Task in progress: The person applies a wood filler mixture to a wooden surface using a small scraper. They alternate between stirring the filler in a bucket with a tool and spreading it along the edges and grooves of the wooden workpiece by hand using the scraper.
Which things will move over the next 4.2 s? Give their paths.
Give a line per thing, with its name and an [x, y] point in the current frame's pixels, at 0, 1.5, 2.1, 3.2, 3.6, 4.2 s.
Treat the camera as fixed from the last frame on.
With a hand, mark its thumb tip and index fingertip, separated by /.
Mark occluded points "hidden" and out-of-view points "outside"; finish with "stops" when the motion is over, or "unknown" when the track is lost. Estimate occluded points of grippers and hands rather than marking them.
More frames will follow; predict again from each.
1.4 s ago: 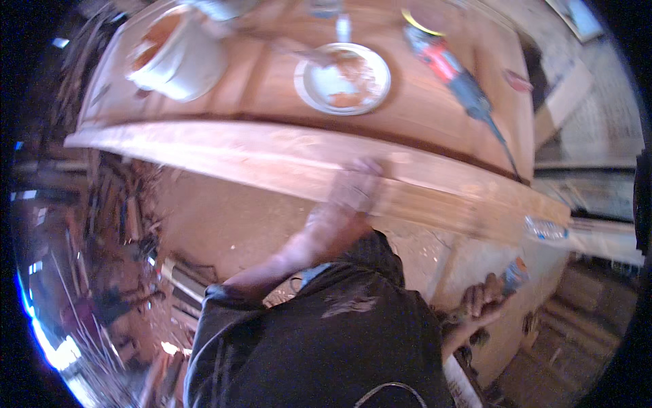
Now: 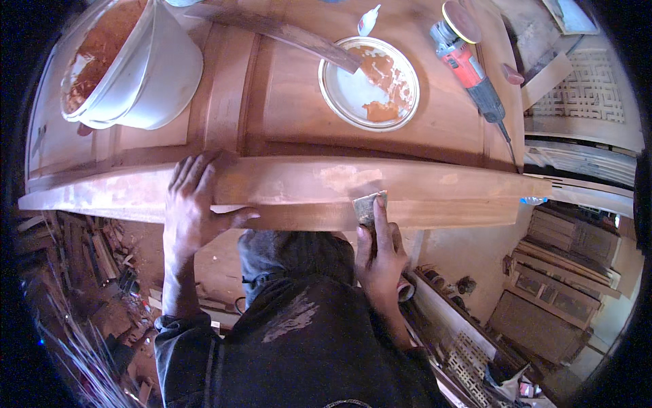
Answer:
small metal scraper with a handle: [371, 218] [374, 221] [442, 208] [436, 275] [445, 275] [406, 268]
left hand: [250, 210]/[224, 153] [256, 206]/[235, 153] [256, 207]/[242, 154] [352, 272]/[381, 245] [339, 302]/[362, 269] [281, 301]/[277, 272]
right hand: [362, 231]/[378, 200] [383, 254]/[376, 208] [442, 223]/[445, 183] [441, 288]/[423, 276] [454, 285]/[431, 280] [418, 278]/[395, 267]

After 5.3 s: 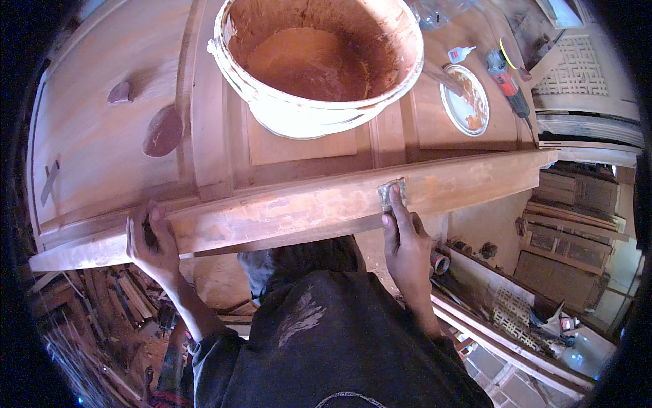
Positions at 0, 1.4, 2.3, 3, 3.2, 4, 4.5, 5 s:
small metal scraper with a handle: [390, 204] [411, 193] [428, 236] [395, 217] [404, 225] [438, 215] [373, 233] [394, 241]
left hand: [150, 209]/[149, 202] [146, 218]/[142, 213] [143, 220]/[145, 216] [136, 218]/[141, 216] [139, 220]/[141, 216] [143, 220]/[144, 215] [143, 219]/[144, 217] [132, 276]/[157, 263]
right hand: [385, 221]/[397, 186] [424, 214]/[412, 194] [430, 231]/[436, 206] [391, 234]/[403, 205] [403, 244]/[411, 214] [441, 232]/[440, 196] [368, 247]/[379, 213] [381, 253]/[396, 222]

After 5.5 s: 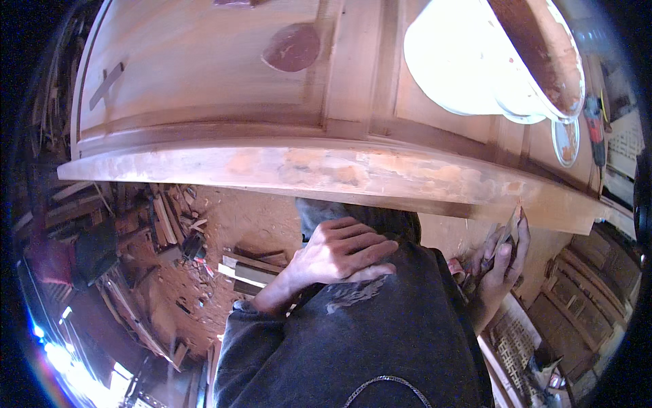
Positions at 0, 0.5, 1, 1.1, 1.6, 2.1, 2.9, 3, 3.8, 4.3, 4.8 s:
small metal scraper with a handle: [510, 234] [509, 229] [498, 240] [503, 246] [493, 261] [433, 238] [404, 211] [404, 209] [434, 235] [446, 229] [410, 234]
left hand: [391, 270]/[392, 243] [389, 256]/[401, 216] [348, 215]/[311, 173] [319, 203]/[261, 175] [325, 219]/[268, 184] [194, 178]/[152, 160] [115, 161]/[107, 141] [115, 158]/[109, 139] [119, 145]/[125, 133] [121, 149]/[129, 139] [120, 160]/[131, 148]
right hand: [509, 242]/[518, 211] [511, 239]/[518, 205] [504, 243]/[512, 206] [506, 250]/[514, 214] [498, 268]/[507, 237] [444, 234]/[435, 230] [420, 213]/[403, 209] [418, 210]/[402, 207] [434, 240]/[426, 235] [452, 228]/[445, 246] [422, 231]/[427, 238]

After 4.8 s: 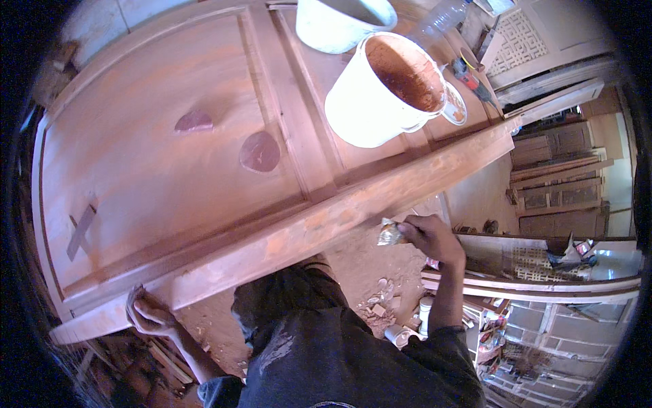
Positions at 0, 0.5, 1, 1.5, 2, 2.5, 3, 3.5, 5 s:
small metal scraper with a handle: [395, 234] [431, 88] [378, 83] [421, 79] [428, 99] [465, 97] [485, 166] [236, 306] [233, 294]
left hand: [134, 303]/[138, 290] [132, 306]/[133, 297] [131, 302]/[132, 293] [130, 304]/[132, 295] [132, 317]/[136, 304] [138, 306]/[144, 293] [138, 283]/[145, 296] [110, 289]/[104, 282] [119, 291]/[111, 285]
right hand: [402, 226]/[406, 229] [457, 122]/[443, 89] [400, 94]/[397, 98] [439, 84]/[428, 83] [462, 102]/[451, 91] [476, 114]/[468, 100] [485, 183]/[464, 151] [247, 319]/[232, 296] [244, 312]/[226, 289]

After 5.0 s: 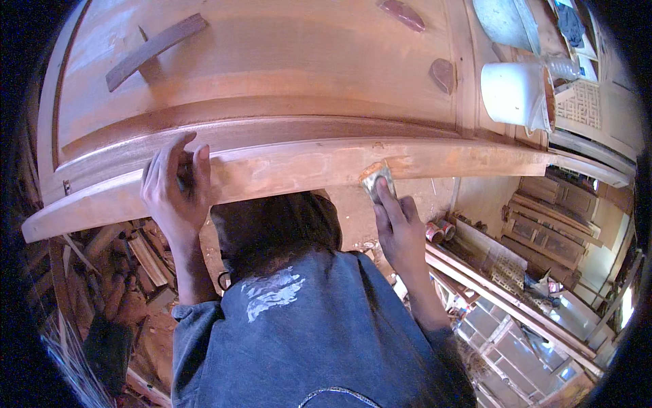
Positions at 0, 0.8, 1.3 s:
small metal scraper with a handle: [380, 190] [441, 163] [413, 212]
right hand: [379, 212]/[381, 182] [452, 186]/[440, 157] [414, 219]/[408, 197]

